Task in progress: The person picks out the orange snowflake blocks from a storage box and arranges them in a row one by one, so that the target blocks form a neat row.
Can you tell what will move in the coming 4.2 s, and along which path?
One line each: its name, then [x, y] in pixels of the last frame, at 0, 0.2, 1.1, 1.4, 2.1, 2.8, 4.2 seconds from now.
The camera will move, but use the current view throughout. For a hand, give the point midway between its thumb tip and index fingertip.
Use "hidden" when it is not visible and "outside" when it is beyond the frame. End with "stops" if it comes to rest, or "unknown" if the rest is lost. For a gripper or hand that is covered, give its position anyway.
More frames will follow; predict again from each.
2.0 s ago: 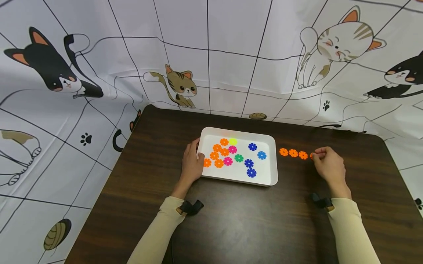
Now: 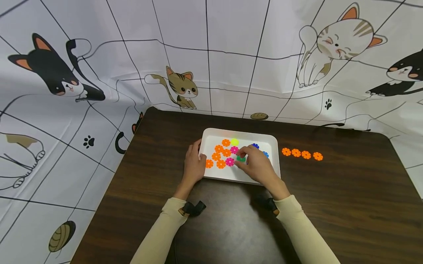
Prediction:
orange snowflake block: [221, 164] [221, 164] [221, 164] [221, 164] [230, 162] [250, 157] [292, 155]
right hand: [233, 161] [227, 163] [219, 165] [219, 165] [228, 163] [247, 157] [288, 155]

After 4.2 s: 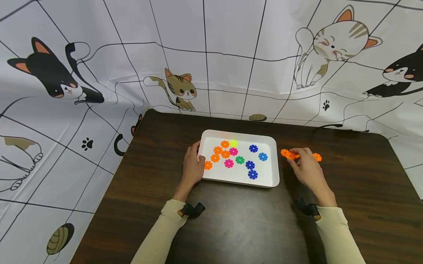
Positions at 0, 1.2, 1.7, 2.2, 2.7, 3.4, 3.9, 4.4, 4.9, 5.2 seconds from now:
orange snowflake block: [291, 155] [320, 157] [327, 157] stops
right hand: [286, 156] [315, 156] [323, 156] [323, 158] [322, 157] [306, 154] [290, 151] [273, 151] [261, 151] [252, 152]

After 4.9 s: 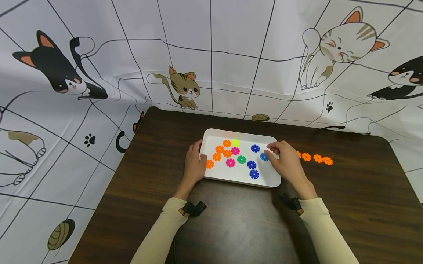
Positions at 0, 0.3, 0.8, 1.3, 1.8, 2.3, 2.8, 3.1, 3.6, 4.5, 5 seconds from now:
orange snowflake block: [227, 154] [227, 154] [227, 154] [227, 154] [227, 153] [226, 154] [228, 153] [232, 152] [249, 152] [282, 155] [298, 156]
right hand: [264, 151] [254, 152] [240, 155] [229, 155] [224, 155] [224, 155] [226, 154] [229, 153] [244, 153] [277, 156] [292, 157]

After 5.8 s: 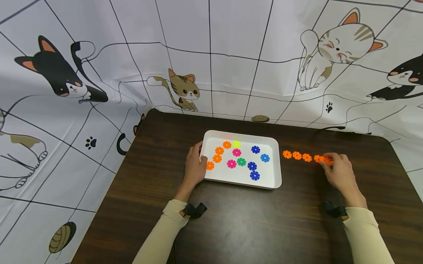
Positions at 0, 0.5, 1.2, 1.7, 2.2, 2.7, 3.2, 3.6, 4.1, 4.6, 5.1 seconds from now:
orange snowflake block: [325, 159] [337, 160] [340, 162] stops
right hand: [319, 158] [332, 158] [336, 160] [335, 161] [325, 157] [305, 148] [291, 147] [280, 147] [264, 146] [244, 146] [231, 147]

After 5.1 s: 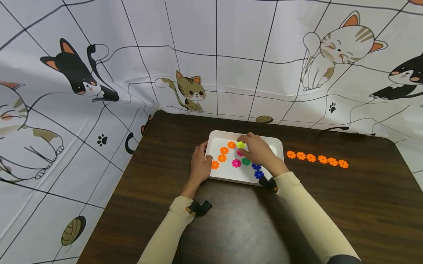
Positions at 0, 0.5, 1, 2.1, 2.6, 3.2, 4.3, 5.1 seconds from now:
orange snowflake block: [231, 145] [231, 144] [231, 145] [241, 146] [260, 142] [281, 145] [324, 151] [344, 156]
right hand: [235, 147] [229, 146] [228, 146] [238, 147] [256, 144] [278, 145] [319, 151] [339, 157]

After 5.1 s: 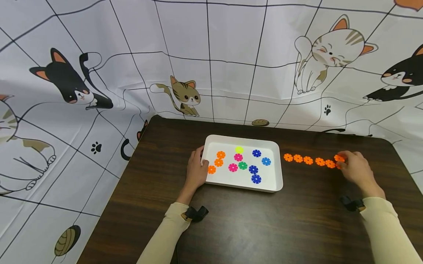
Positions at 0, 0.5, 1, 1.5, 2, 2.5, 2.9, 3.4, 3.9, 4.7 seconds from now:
orange snowflake block: [340, 158] [352, 163] [352, 167] stops
right hand: [336, 159] [350, 163] [350, 166] [351, 166] [339, 162] [315, 157] [293, 156] [271, 156] [254, 153] [233, 156]

